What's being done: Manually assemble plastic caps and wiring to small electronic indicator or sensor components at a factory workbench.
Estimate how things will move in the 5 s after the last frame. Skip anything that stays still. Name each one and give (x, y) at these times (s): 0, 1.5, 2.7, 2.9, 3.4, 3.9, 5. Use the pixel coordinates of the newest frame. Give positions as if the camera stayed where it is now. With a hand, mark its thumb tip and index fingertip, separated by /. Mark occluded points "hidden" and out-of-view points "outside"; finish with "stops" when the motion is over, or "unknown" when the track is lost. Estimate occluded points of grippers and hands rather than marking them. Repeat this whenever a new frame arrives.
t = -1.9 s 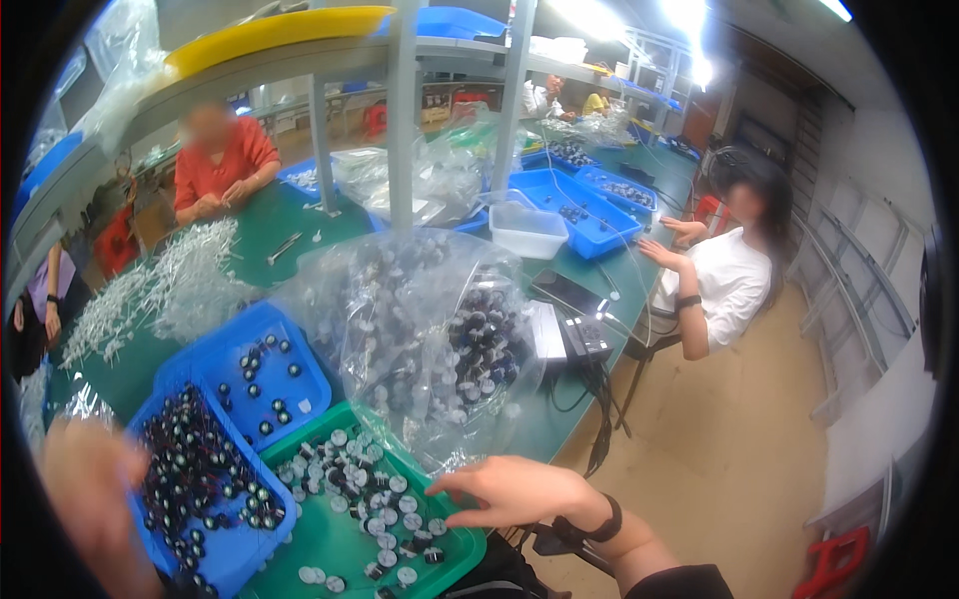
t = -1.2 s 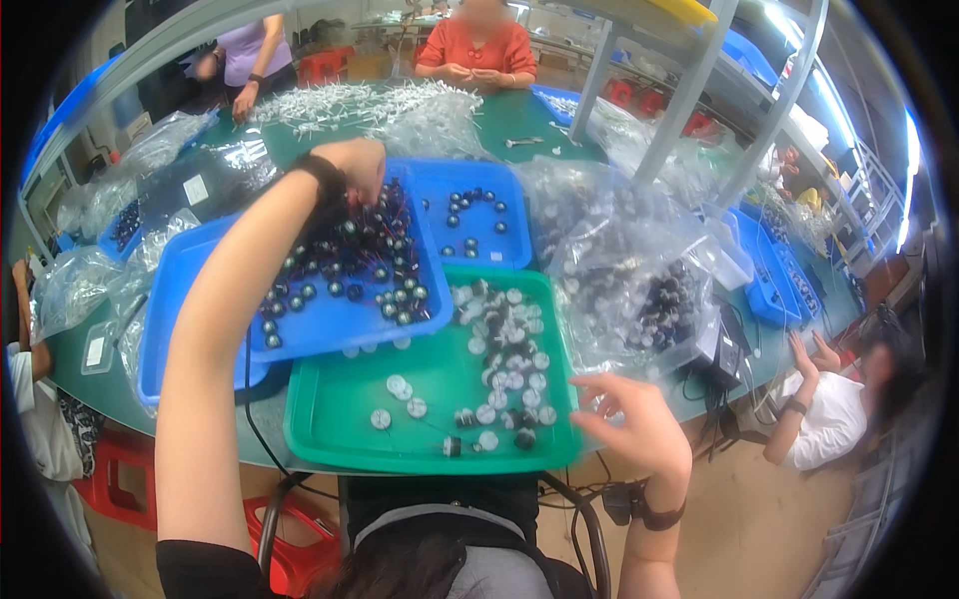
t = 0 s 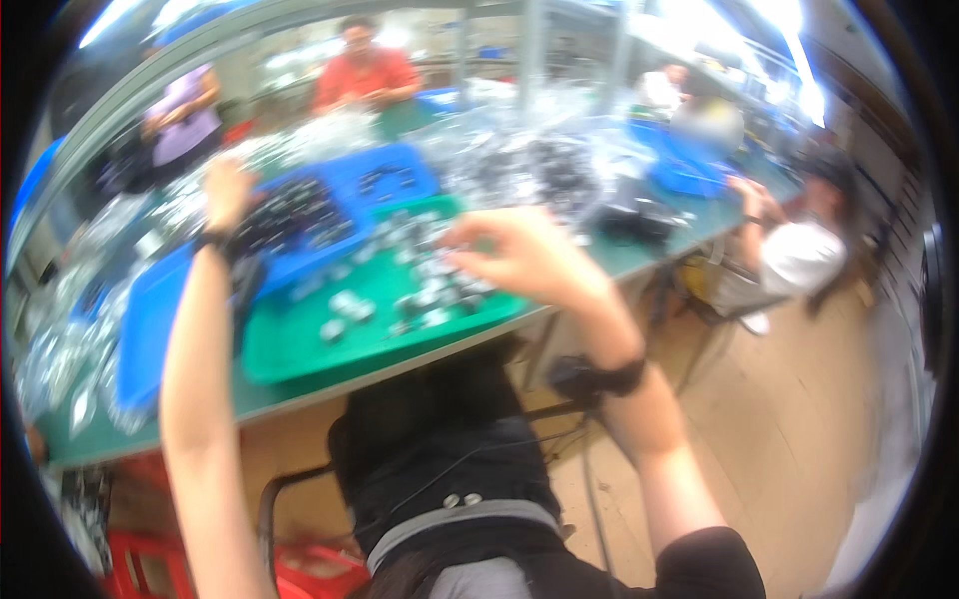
translucent white plastic cap: hidden (449, 305) (512, 392) (512, 389) (521, 382) (515, 393) (510, 408)
black round component with wires: hidden (372, 303) hidden hidden (455, 402) hidden hidden
left hand: (236, 169)/(229, 173) (335, 276)/(340, 240) (451, 384)/(462, 373) (440, 377)/(468, 361) (469, 412)/(475, 356) (468, 407)/(473, 395) (456, 430)/(463, 409)
right hand: (444, 261)/(441, 246) (446, 321)/(440, 287) (505, 420)/(509, 374) (509, 420)/(512, 371) (511, 407)/(519, 359) (506, 420)/(513, 372) (519, 427)/(504, 380)

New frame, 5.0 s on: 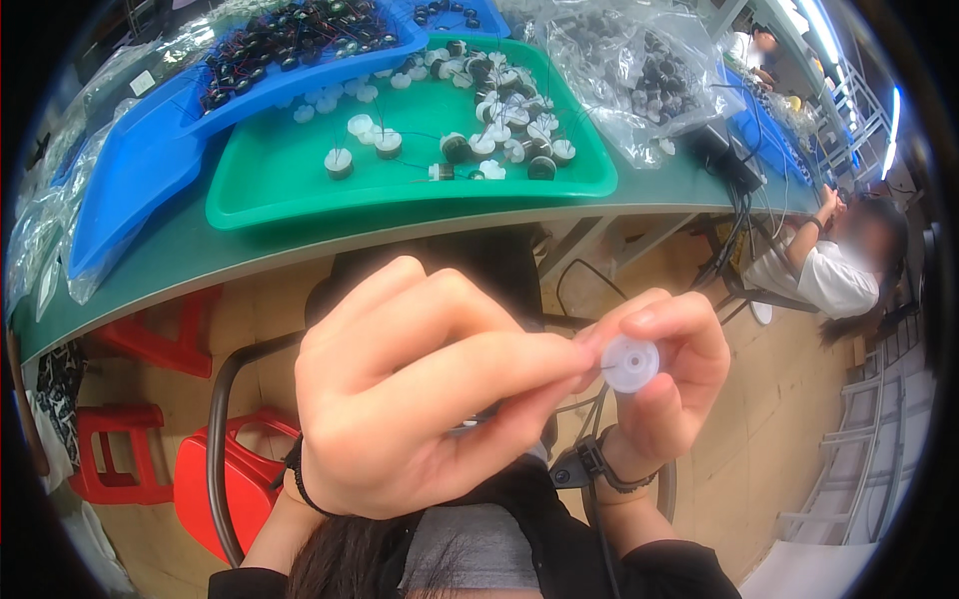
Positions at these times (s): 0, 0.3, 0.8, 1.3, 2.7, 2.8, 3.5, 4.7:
translucent white plastic cap: (629, 364) (622, 366) (618, 365) (616, 365) (629, 376) (630, 377) (640, 400) (636, 394)
left hand: (526, 372)/(564, 351) (527, 373)/(558, 354) (523, 373)/(541, 358) unknown
right hand: (639, 401)/(628, 314) (621, 405)/(617, 317) (617, 403)/(613, 316) (617, 403)/(610, 317) (636, 427)/(621, 329) (640, 429)/(623, 330) (622, 465)/(638, 358) (639, 461)/(637, 345)

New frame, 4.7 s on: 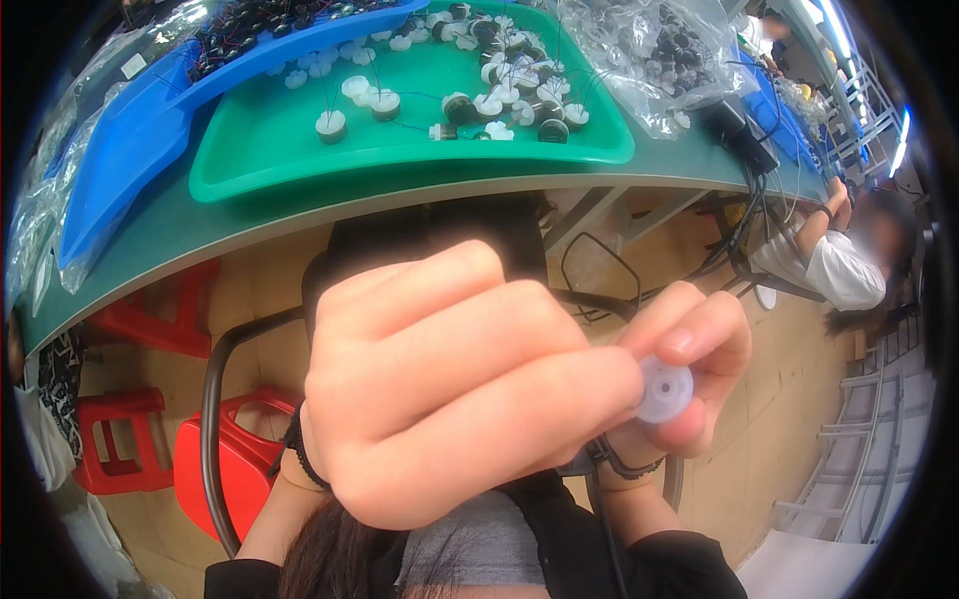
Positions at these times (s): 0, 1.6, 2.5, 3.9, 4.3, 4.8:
translucent white plastic cap: (664, 389) (564, 355) (619, 360) (634, 392) (642, 392) (637, 363)
left hand: (609, 400)/(609, 361) (503, 329)/(485, 304) (536, 351)/(520, 303) (580, 368)/(573, 358) (595, 371)/(583, 363) (580, 356)/(578, 336)
right hand: (664, 465)/(665, 332) (546, 396)/(585, 294) (552, 465)/(625, 294) (558, 464)/(645, 351) (578, 435)/(649, 352) (587, 413)/(649, 333)

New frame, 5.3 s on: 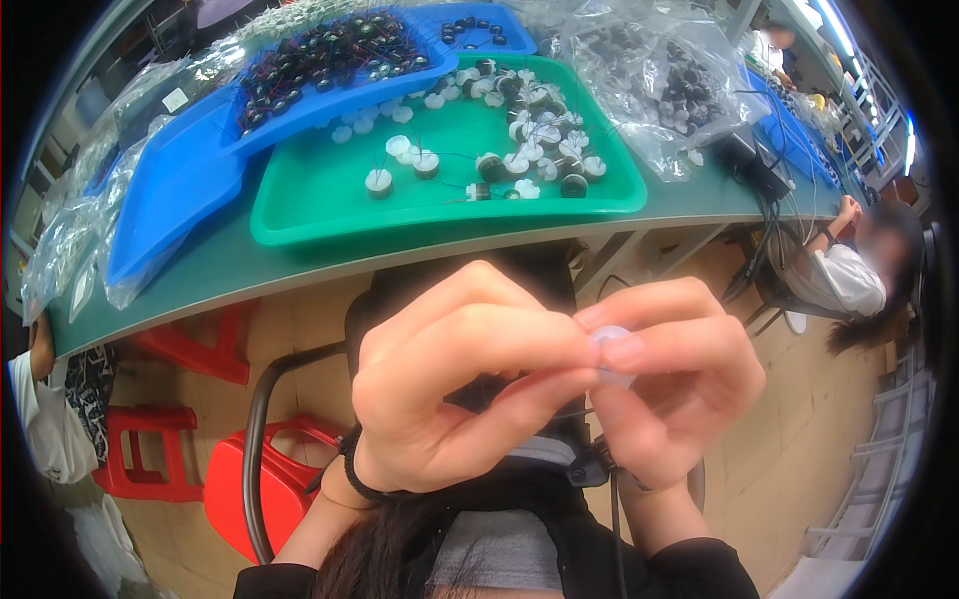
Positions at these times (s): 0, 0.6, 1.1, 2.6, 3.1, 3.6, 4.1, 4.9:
translucent white plastic cap: (611, 355) (587, 336) (592, 325) (593, 399) (604, 377) (622, 382) (609, 385) (625, 380)
left hand: (591, 383)/(570, 345) (555, 347)/(558, 335) (556, 349)/(556, 333) (553, 379)/(537, 374) (573, 386)/(561, 367) (575, 393)/(518, 270) (577, 369)/(541, 346) (541, 382)/(530, 362)
right hand: (588, 389)/(621, 353) (575, 367)/(587, 329) (569, 351)/(591, 330) (574, 501)/(600, 368) (577, 481)/(611, 348) (594, 486)/(638, 356) (558, 482)/(616, 364) (580, 468)/(640, 353)

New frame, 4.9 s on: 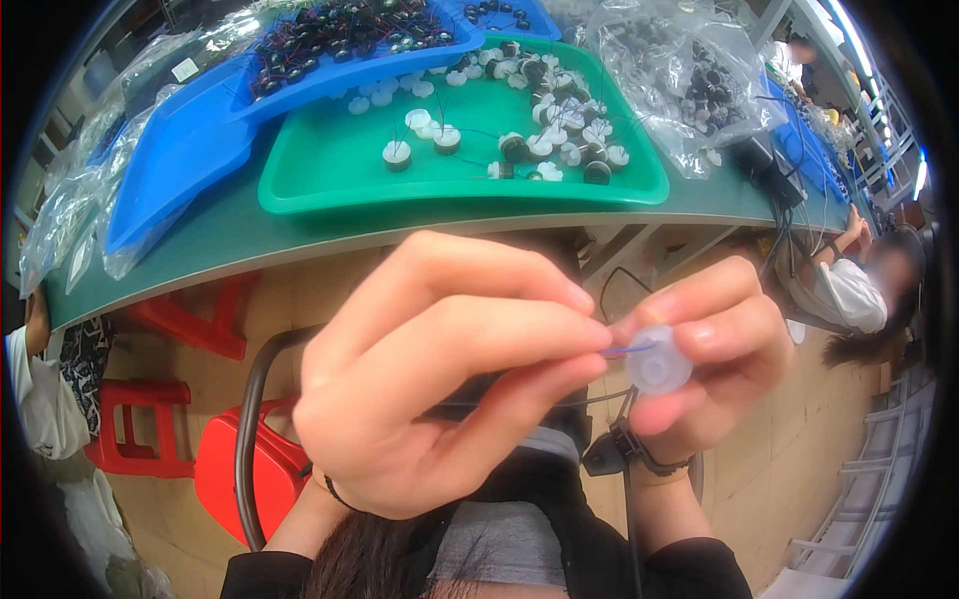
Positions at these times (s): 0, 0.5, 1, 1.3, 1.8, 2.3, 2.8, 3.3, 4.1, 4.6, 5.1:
translucent white plastic cap: (658, 361) (662, 361) (650, 374) (645, 367) (648, 365) (643, 364) (661, 361) (657, 366) (649, 332) (635, 342) (641, 336)
black round component with wires: hidden hidden hidden hidden hidden hidden hidden hidden (547, 320) (532, 343) (542, 325)
left hand: (575, 358)/(568, 336) (582, 368)/(577, 339) (574, 367)/(586, 343) (570, 354)/(586, 333) (591, 368)/(600, 332) (595, 355)/(592, 333) (613, 361)/(618, 331) (613, 347)/(626, 331) (590, 320)/(576, 304) (592, 333)/(574, 334) (596, 332)/(583, 320)
right hand: (609, 451)/(672, 334) (606, 450)/(668, 338) (609, 472)/(653, 348) (609, 468)/(649, 336) (605, 464)/(656, 342) (612, 458)/(646, 341) (614, 459)/(663, 337) (633, 446)/(658, 333) (606, 423)/(665, 316) (582, 411)/(649, 333) (598, 418)/(650, 314)

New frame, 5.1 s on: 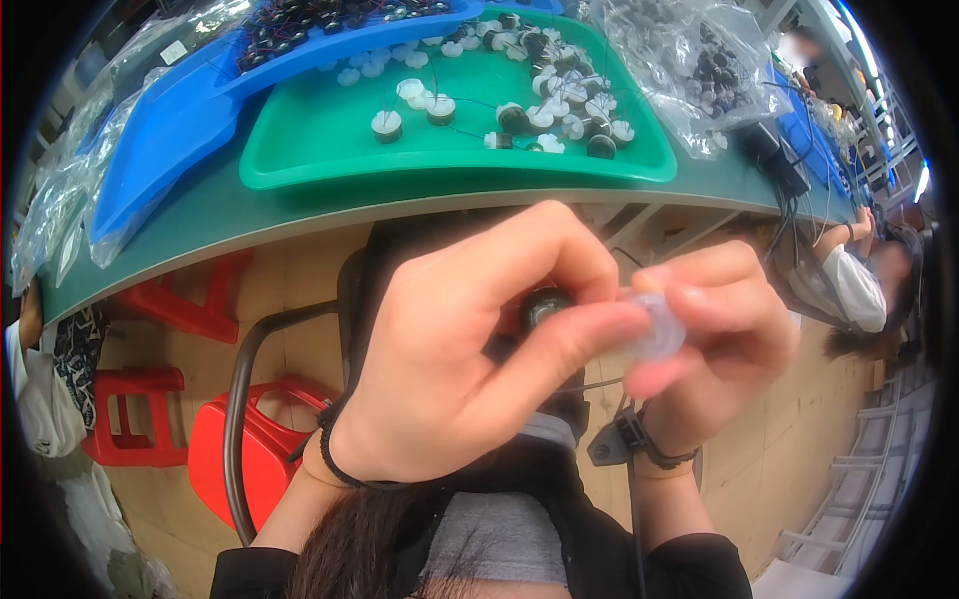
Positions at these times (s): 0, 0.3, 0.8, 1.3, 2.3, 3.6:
translucent white plastic cap: (658, 326) (662, 306) (672, 329) (658, 319) (676, 308) (681, 318)
black round component with wires: (544, 311) (554, 314) hidden hidden (567, 299) (592, 291)
left hand: (606, 320)/(591, 306) (580, 324)/(612, 272) (609, 307)/(645, 292) (602, 312)/(619, 297) (611, 320)/(590, 259) (626, 310)/(616, 264)
right hand: (607, 420)/(666, 302) (650, 401)/(675, 263) (675, 399)/(664, 272) (697, 352)/(650, 268) (652, 348)/(685, 254) (631, 367)/(699, 278)

